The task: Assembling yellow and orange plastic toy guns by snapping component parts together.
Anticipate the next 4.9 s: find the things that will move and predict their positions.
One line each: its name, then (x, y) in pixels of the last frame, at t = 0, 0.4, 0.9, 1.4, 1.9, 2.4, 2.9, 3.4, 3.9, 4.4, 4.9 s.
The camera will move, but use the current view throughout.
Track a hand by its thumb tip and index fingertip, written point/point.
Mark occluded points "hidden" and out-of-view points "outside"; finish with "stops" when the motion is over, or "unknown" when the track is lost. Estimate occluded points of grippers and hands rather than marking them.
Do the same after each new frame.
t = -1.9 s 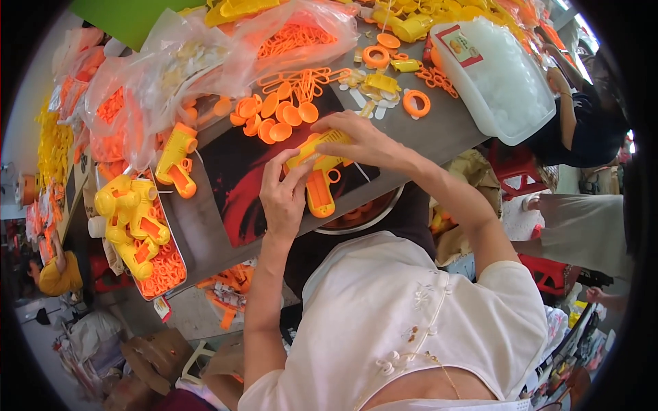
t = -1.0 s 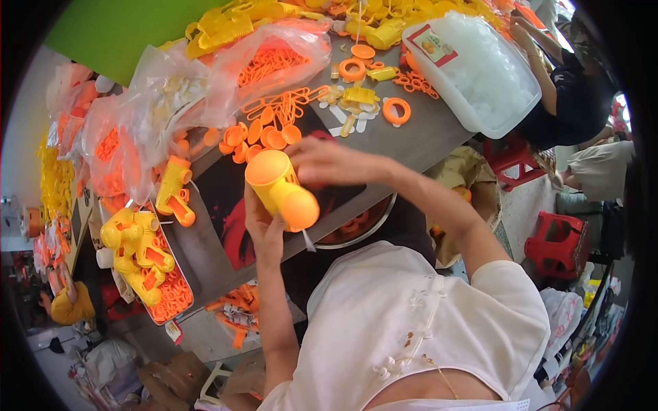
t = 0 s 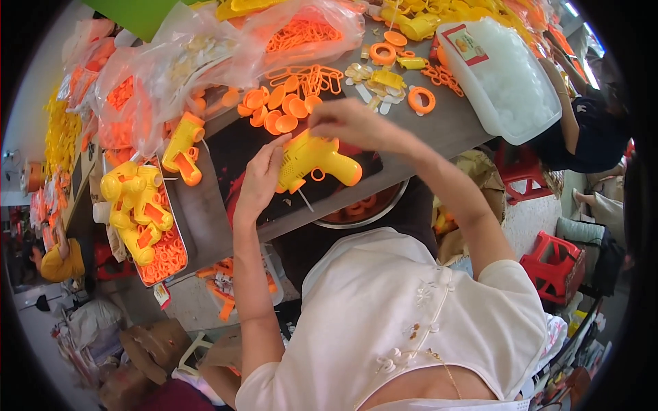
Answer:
yellow and orange toy gun: (311, 159) (300, 167) (315, 152) (323, 149) (328, 155) (321, 149) (319, 151) (317, 149) (319, 150) stops
small oval label sticker: hidden hidden hidden (361, 92) (342, 128) (345, 121) (314, 140) (311, 144) (313, 143) hidden hidden
left hand: (281, 149)/(286, 138) (296, 153)/(294, 139) (300, 153)/(293, 135) (319, 133)/(307, 118) (343, 136)/(335, 133) (303, 158)/(294, 146) (300, 157)/(294, 145) (306, 157)/(298, 147) (305, 156)/(297, 146) (306, 160)/(309, 148) (306, 160)/(310, 146)
right hand: (315, 131)/(314, 129) (300, 148)/(300, 144) (375, 102)/(375, 97) (374, 97)/(378, 96) (351, 119)/(356, 110) (353, 115)/(361, 120) (325, 128)/(339, 130) (327, 134)/(334, 127) (324, 132)/(316, 123) (321, 131)/(318, 126) (321, 134)/(317, 129)

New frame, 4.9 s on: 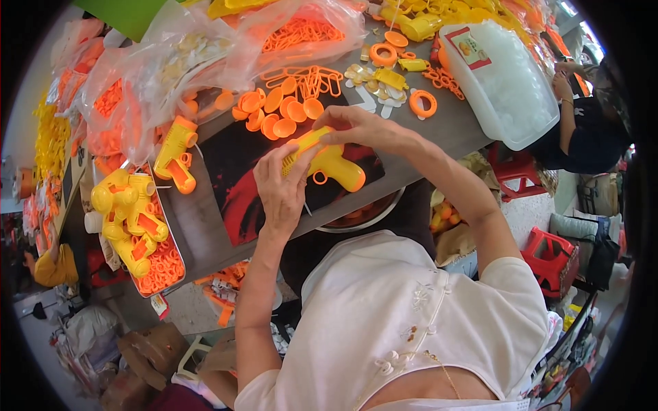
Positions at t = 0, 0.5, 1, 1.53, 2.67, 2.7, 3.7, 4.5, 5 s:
yellow and orange toy gun: (323, 157) (323, 157) (323, 157) (465, 213) hidden hidden hidden hidden hidden
yellow and orange toy gun: (176, 152) (176, 152) (176, 152) (182, 137) (310, 159) (311, 158) (304, 175) (313, 156) (313, 156)
small oval label sticker: hidden hidden hidden hidden hidden hidden hidden (388, 158) (392, 134)
left hand: (306, 166)/(311, 152) (306, 165)/(311, 151) (303, 171)/(308, 159) (182, 143)/(172, 135) (310, 169)/(298, 135) (306, 172)/(290, 138) (292, 163)/(286, 155) (290, 163)/(283, 156) (299, 151)/(291, 133)
right hand: (323, 139)/(317, 132) (322, 142)/(317, 130) (321, 147)/(318, 129) (480, 210)/(478, 193) (329, 86)/(339, 78) (329, 85)/(340, 77) (305, 157)/(306, 153) (403, 177)/(398, 163) (395, 145)/(392, 144)

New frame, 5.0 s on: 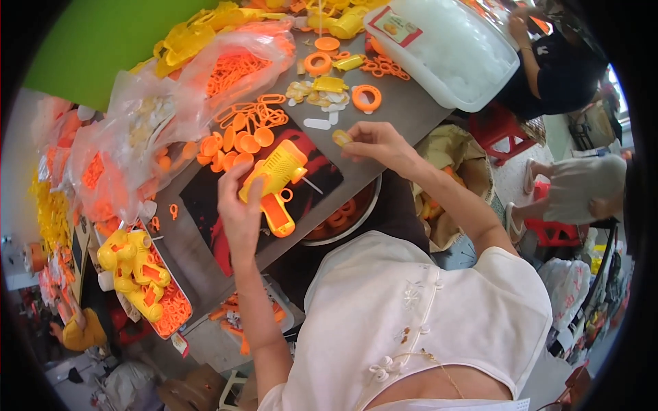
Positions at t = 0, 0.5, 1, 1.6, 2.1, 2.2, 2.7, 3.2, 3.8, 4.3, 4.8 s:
small oval label sticker: (341, 138) (295, 131) (287, 115) (292, 142) (276, 167) (271, 172) (266, 181) stops
left hand: (259, 179)/(248, 165) (285, 126)/(279, 117) (291, 120)/(284, 93) (265, 189)/(252, 180) (264, 191)/(254, 184) (262, 190)/(254, 182) (264, 195)/(257, 183) (266, 195)/(257, 181) (264, 195)/(255, 183) (264, 202)/(265, 186) (246, 212)/(236, 196)
right hand: (346, 147)/(345, 146) (300, 129)/(301, 126) (293, 114)/(292, 108) (299, 128)/(303, 133) (284, 158)/(290, 154) (281, 162)/(286, 157) (280, 175)/(273, 167) (285, 191)/(261, 189) (290, 181)/(267, 173) (271, 177)/(267, 158) (291, 194)/(263, 161)

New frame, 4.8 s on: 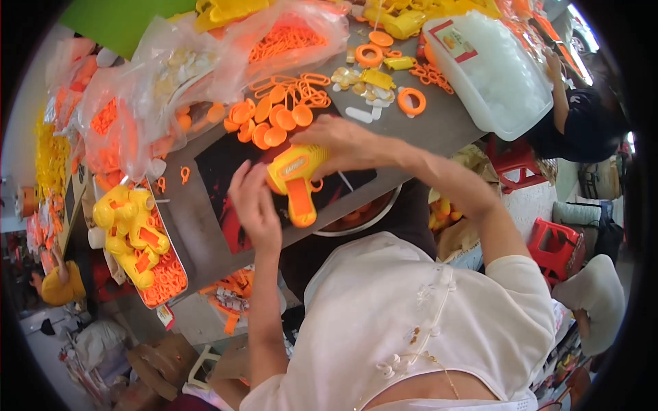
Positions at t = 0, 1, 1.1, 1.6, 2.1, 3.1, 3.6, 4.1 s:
orange oval loop piece: hidden (309, 89) (312, 90) (306, 75) (290, 146) (286, 164) (293, 161) (293, 160)
left hand: (269, 190)/(262, 171) (299, 182)/(276, 149) (300, 182)/(277, 150) (302, 181)/(277, 149) (271, 169)/(270, 152) (289, 188)/(279, 154) (284, 171)/(277, 156) (283, 170)/(276, 155)
right hand: (319, 180)/(295, 141) (321, 94)/(322, 90) (319, 89)/(320, 85) (313, 78)/(313, 77) (299, 148)/(295, 145) (292, 158)/(292, 155) (320, 109)/(321, 106) (326, 119)/(328, 112)

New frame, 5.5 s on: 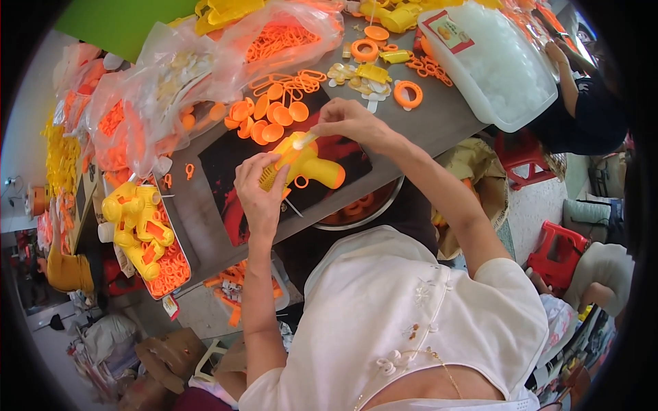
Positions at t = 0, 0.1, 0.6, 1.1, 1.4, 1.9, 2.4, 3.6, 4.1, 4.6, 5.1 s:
yellow and orange toy gun: (301, 162) (301, 162) (300, 161) (302, 162) (302, 162) (301, 162) (305, 160) (474, 208) hidden hidden hidden
small oval label sticker: (305, 141) (300, 144) (304, 144) (294, 153) (294, 153) hidden hidden hidden hidden hidden hidden
left hand: (287, 169)/(277, 160) (287, 168)/(278, 159) (288, 168)/(277, 158) (290, 165)/(280, 159) (291, 166)/(280, 160) (289, 169)/(281, 159) (293, 169)/(288, 167) (390, 217)/(404, 192) (340, 205)/(343, 184) (256, 216)/(255, 207) (269, 207)/(263, 206)
right hand: (313, 131)/(324, 130) (306, 132)/(318, 131) (311, 135)/(324, 134) (299, 144)/(312, 137) (304, 147)/(307, 135) (306, 159)/(285, 158) (298, 148)/(293, 136) (484, 201)/(496, 200) (397, 111)/(403, 88) (398, 110)/(399, 88) (401, 103)/(400, 83)

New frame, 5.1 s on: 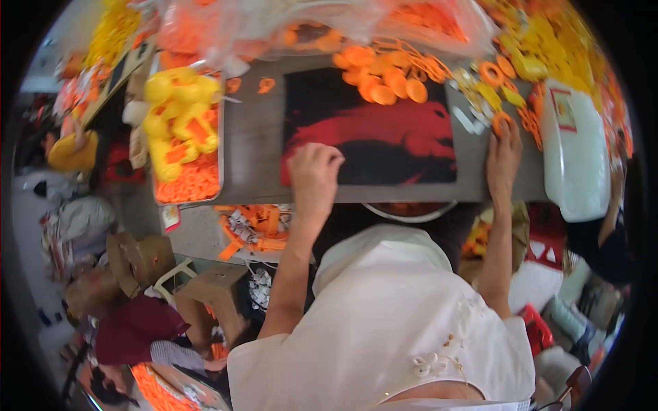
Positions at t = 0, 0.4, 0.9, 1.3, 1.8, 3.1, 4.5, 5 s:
yellow and orange toy gun: (173, 89) (173, 89) (184, 90) (302, 124) (341, 132) (399, 126) (369, 159) (301, 176)
orange plastic ring: (503, 124) (503, 124) (503, 124) (497, 124) (424, 148) (444, 116) (384, 135) (283, 139)
left hand: (339, 162)/(333, 158) (271, 226)/(267, 208) (158, 75)/(154, 77) (269, 118)/(275, 96) (352, 137)/(350, 101) (418, 149)/(417, 98) (381, 173)/(370, 107) (267, 162)/(301, 141)
right hand: (494, 136)/(502, 120) (497, 139)/(506, 121) (488, 138)/(505, 123) (488, 129)/(507, 118) (419, 164)/(423, 130) (448, 132)/(432, 95) (434, 99)/(422, 107) (388, 85)/(389, 75)

